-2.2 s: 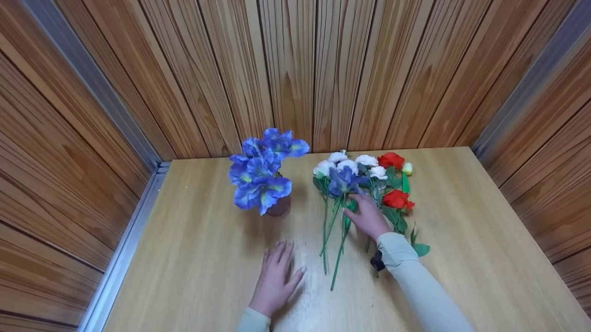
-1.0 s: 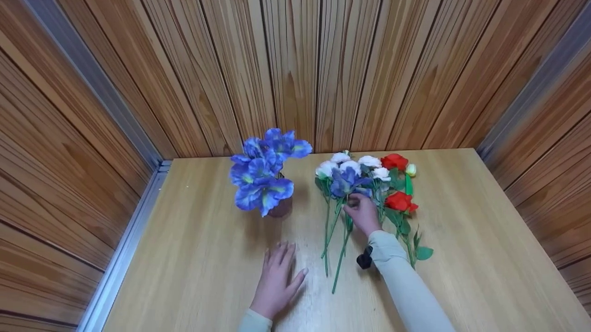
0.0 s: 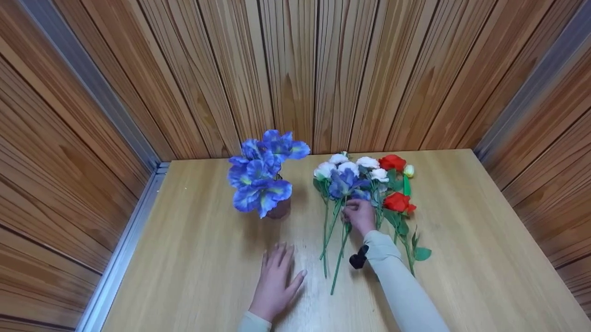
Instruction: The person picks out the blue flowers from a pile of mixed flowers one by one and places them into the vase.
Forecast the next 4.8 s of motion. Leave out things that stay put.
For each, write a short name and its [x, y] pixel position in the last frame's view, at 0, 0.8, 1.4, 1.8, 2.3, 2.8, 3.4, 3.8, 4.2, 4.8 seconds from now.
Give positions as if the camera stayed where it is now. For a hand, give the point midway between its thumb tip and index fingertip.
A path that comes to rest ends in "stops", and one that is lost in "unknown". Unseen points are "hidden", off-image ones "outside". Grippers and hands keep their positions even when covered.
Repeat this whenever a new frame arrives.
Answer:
blue artificial iris flower: [347, 185] [347, 186] [349, 184] [353, 184] [354, 184] [353, 185] [351, 187] [348, 189] [349, 193] [349, 199]
right hand: [349, 206] [350, 207] [352, 207] [356, 208] [357, 210] [355, 213] [355, 217] [352, 220] [350, 224] [348, 228]

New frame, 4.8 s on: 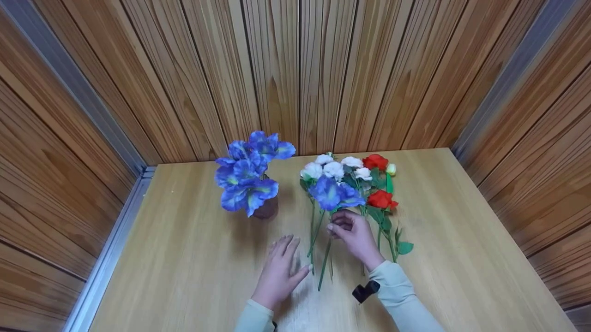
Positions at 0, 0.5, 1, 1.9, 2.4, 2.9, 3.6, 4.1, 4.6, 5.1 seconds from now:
blue artificial iris flower: [333, 196] [334, 199] [332, 202] [326, 212] [323, 216] [321, 219] stops
left hand: [309, 252] [313, 251] [316, 252] [319, 248] [323, 245] [324, 248] stops
right hand: [334, 224] [333, 225] [331, 228] [325, 230] [325, 231] [322, 233] stops

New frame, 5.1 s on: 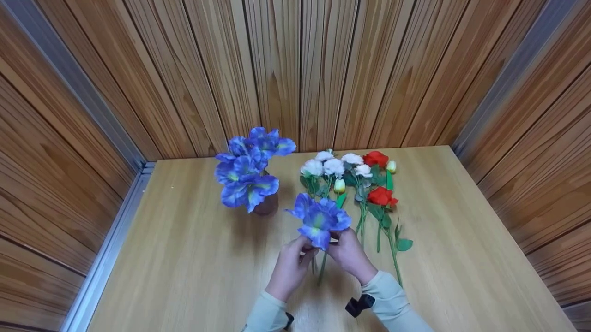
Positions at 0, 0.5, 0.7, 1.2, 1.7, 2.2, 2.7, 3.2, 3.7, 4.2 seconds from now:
blue artificial iris flower: [319, 219] [323, 219] [325, 220] [319, 217] [319, 217] [316, 214] [317, 210] [315, 203] [314, 194] [313, 183]
left hand: [322, 248] [323, 247] [322, 246] [318, 243] [318, 247] [315, 245] [314, 242] [311, 234] [310, 224] [309, 210]
right hand: [321, 234] [323, 232] [324, 232] [324, 232] [326, 238] [338, 236] [346, 234] [354, 236] [358, 236] unknown

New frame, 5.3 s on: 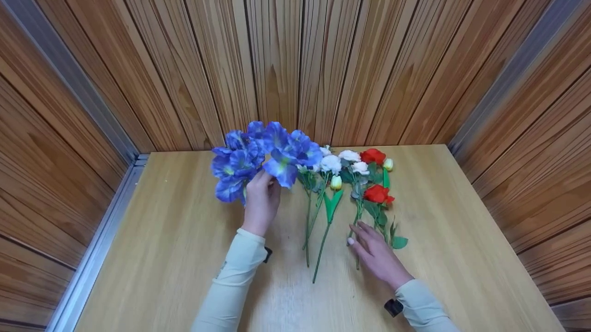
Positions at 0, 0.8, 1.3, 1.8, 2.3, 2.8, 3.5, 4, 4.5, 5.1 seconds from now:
blue artificial iris flower: [289, 155] [264, 141] [262, 140] [262, 145] [259, 147] [259, 148] [259, 150] [261, 155] [266, 160] [267, 163]
left hand: [284, 178] [264, 166] [264, 163] [264, 166] [262, 172] stops

